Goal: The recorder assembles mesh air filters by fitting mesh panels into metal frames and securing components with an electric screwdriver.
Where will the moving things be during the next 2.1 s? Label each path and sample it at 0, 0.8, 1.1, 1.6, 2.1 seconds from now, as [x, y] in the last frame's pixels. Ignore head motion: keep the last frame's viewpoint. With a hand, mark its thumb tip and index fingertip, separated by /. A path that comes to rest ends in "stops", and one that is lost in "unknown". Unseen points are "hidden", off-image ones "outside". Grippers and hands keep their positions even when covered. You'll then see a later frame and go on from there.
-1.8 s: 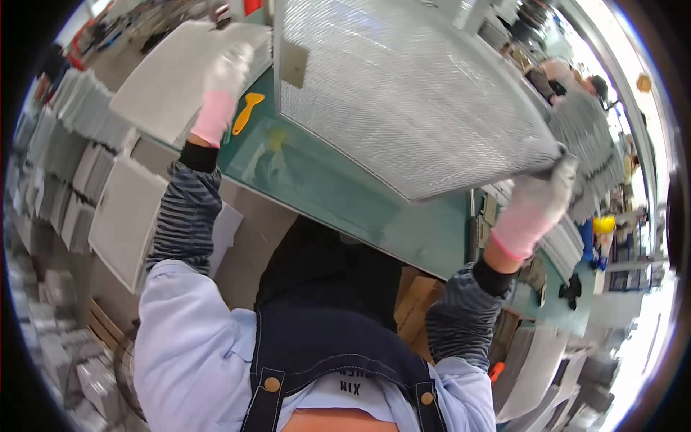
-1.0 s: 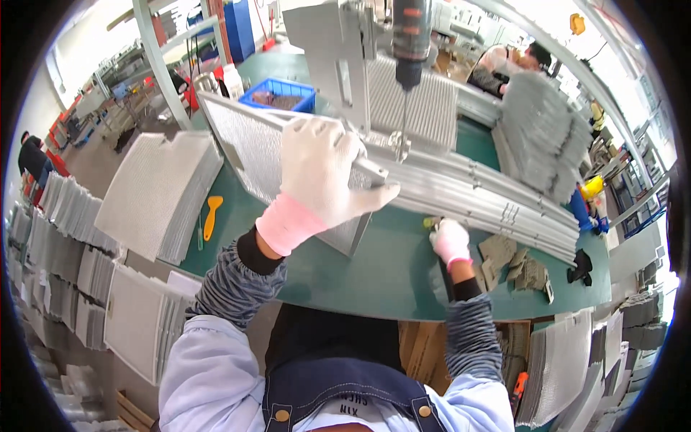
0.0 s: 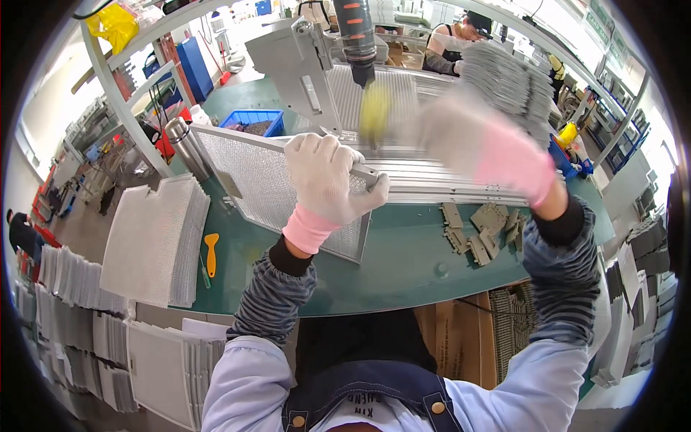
black-handled hammer: [416, 124] [443, 259] stops
orange electric screwdriver with screw feeder: [354, 24] [354, 24] [333, 16] outside outside
left hand: [378, 175]/[356, 166] [372, 179]/[359, 152] [371, 171]/[347, 169] [377, 170]/[367, 148] [381, 170]/[369, 159]
right hand: [430, 145]/[407, 131] [437, 190]/[440, 190] outside unknown

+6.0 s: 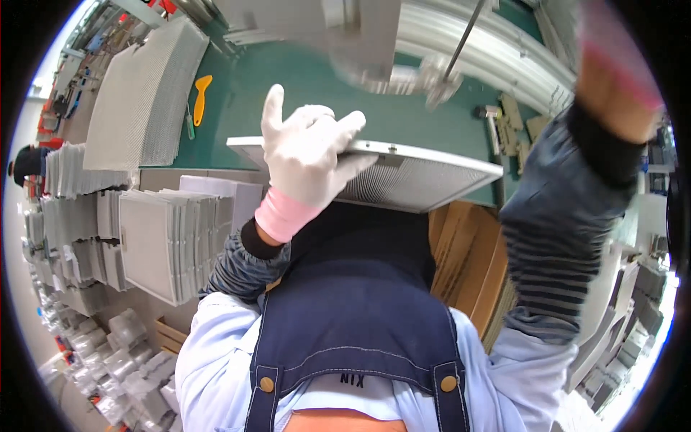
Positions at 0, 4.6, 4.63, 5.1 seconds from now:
metal-framed mesh filter: [378, 178] [120, 248] stops
left hand: [366, 153]/[360, 124] [108, 236]/[101, 237] [102, 211]/[95, 205] [311, 5]/outside

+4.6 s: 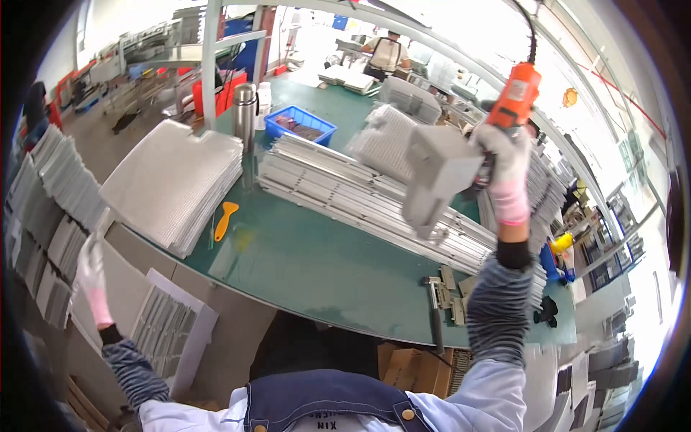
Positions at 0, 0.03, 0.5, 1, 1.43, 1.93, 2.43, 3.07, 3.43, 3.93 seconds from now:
orange electric screwdriver with screw feeder: [499, 135] [490, 138] [441, 179] [437, 180] [449, 134] [493, 84] stops
notched flat mesh sheet: [164, 181] [164, 181] [164, 181] [164, 181] [164, 181] [152, 170] [157, 153] [153, 170] [130, 149] [174, 169]
notched corrugated mesh sheet: [387, 140] [387, 140] [387, 140] [387, 140] [387, 140] [387, 140] [403, 141] [404, 141] [454, 124] [471, 147]
left hand: [89, 268]/[80, 262] [106, 244]/[101, 232] [384, 217]/[400, 198] [379, 209]/[394, 202] [266, 136]/[255, 116] [240, 143]/[230, 133] [240, 130]/[227, 110] [230, 160]/[213, 150] [212, 110]/[207, 106] [241, 165]/[225, 151]
right hand: [477, 124]/[475, 106] [471, 132]/[467, 110] [417, 190]/[415, 160] [410, 193]/[406, 161] [431, 121]/[436, 117] [453, 109]/[455, 102] [402, 171]/[407, 155] [409, 168]/[410, 157] [465, 133]/[461, 111] [449, 164]/[452, 153]

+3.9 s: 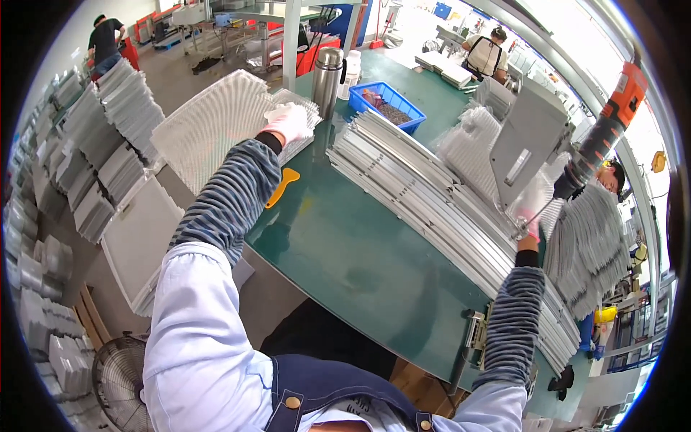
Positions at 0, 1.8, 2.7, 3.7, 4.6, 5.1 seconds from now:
orange electric screwdriver with screw feeder: [607, 130] [607, 130] [540, 210] [509, 213] [518, 210] [515, 209]
notched flat mesh sheet: [216, 130] [345, 288] stops
notched corrugated mesh sheet: [534, 184] [462, 160] stops
left hand: [290, 140]/[276, 121] [262, 185]/[271, 184] [457, 262]/[492, 224] [470, 212]/[467, 221] [495, 223]/[494, 212] [481, 219]/[483, 217]
right hand: [503, 191]/[509, 180] [475, 190]/[482, 164] [501, 198]/[507, 177] [493, 217]/[498, 190] [504, 218]/[510, 195] [496, 217]/[502, 194]

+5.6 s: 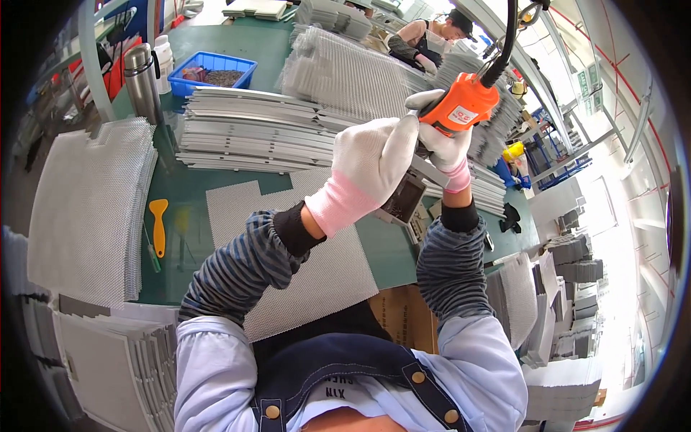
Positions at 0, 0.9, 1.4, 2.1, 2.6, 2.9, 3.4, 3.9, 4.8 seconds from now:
orange electric screwdriver with screw feeder: [451, 117] [437, 109] [438, 115] [425, 109] [418, 129] [410, 123] [411, 125] [407, 123] [448, 20]
notched flat mesh sheet: [300, 265] [300, 265] [300, 265] [300, 265] [300, 265] [300, 265] [300, 265] [300, 265] [284, 260]
left hand: [410, 134]/[413, 128] [408, 143]/[409, 147] [392, 149]/[405, 153] [413, 155]/[404, 163] [404, 180]/[395, 188] [389, 187]/[391, 191] [394, 190]/[383, 195] [389, 179]/[381, 188] [209, 228]/[196, 218]
right hand: [415, 128]/[410, 101] [417, 128]/[404, 97] [413, 123]/[413, 99] [403, 136]/[381, 102] [389, 147]/[380, 120] [382, 152]/[372, 126] [380, 154]/[371, 124] [384, 153]/[362, 121] [360, 119]/[360, 80]

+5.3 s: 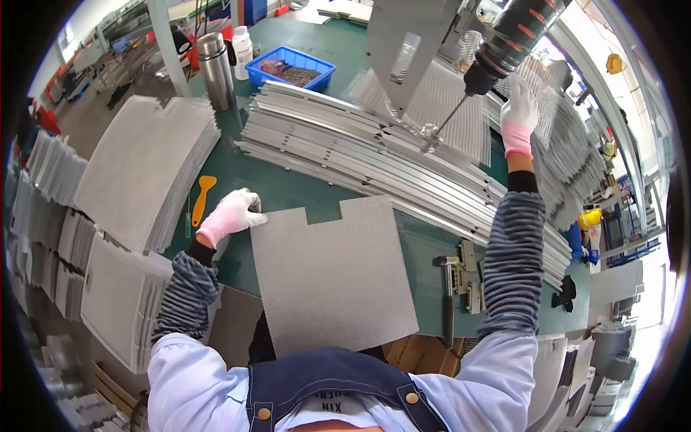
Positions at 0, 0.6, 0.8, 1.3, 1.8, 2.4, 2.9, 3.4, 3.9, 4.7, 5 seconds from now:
notched flat mesh sheet: [333, 275] [347, 265] [345, 262] [334, 273] [334, 268] [340, 263] [345, 267] [349, 274] [341, 272] [337, 341] [328, 323]
notched corrugated mesh sheet: [524, 92] [593, 230] [462, 313] [316, 285] [347, 275] [357, 278] [335, 289] [341, 276] [352, 284] [352, 360] [356, 361]
notched flat mesh sheet: [529, 420] [529, 420] [529, 420] [529, 420] [529, 420] [598, 423] [323, 309] [336, 279] [352, 286] [365, 375] [396, 407]
left hand: [264, 218]/[255, 208] [279, 175]/[296, 171] [288, 172]/[304, 167] [292, 177]/[306, 173] [274, 179]/[282, 172] [280, 183]/[291, 171] [283, 177]/[295, 176] [302, 183]/[314, 175] [281, 174]/[288, 167] [274, 270]/[279, 250] [269, 253]/[262, 213]
right hand: [515, 96]/[514, 73] [618, 269]/[620, 254] [518, 293]/[523, 271] [411, 277]/[409, 260] [406, 286]/[408, 267] [584, 428]/[594, 426] [414, 288]/[412, 272] [414, 280]/[413, 264] [404, 288]/[417, 272] [410, 346]/[407, 329] [408, 309]/[405, 298]

